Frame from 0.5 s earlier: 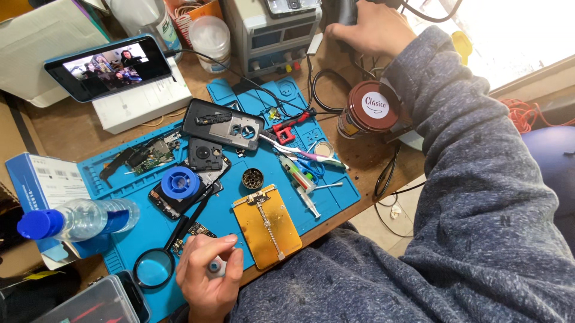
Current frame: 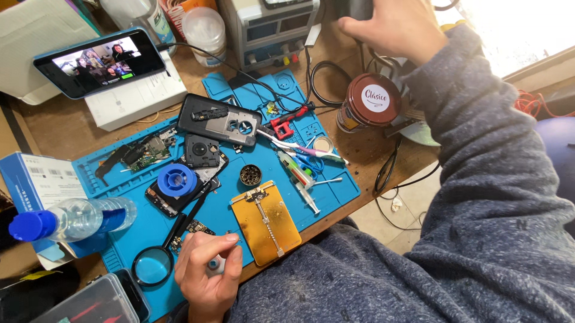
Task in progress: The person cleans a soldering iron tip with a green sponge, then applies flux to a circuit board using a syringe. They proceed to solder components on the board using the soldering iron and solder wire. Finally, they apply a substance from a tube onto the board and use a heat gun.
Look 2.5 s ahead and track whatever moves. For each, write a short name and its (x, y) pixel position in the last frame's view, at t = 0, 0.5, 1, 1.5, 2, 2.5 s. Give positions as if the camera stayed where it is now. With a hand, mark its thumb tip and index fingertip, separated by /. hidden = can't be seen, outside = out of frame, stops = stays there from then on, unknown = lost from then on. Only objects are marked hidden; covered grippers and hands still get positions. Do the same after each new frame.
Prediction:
black heat gun with metal nozzle: (358, 9) (387, 31) (430, 47) (487, 45) (518, 52) (319, 79)
left hand: (238, 246)/(232, 239) (239, 240)/(238, 238) (241, 238)/(237, 236) (245, 235)/(244, 235) (249, 233)/(248, 234) (307, 229)/(309, 192)
right hand: (343, 23)/(370, 12) (373, 62)/(389, 10) (399, 74)/(443, 31) (448, 94)/(448, 41) (463, 139)/(453, 91) (374, 154)/(378, 111)

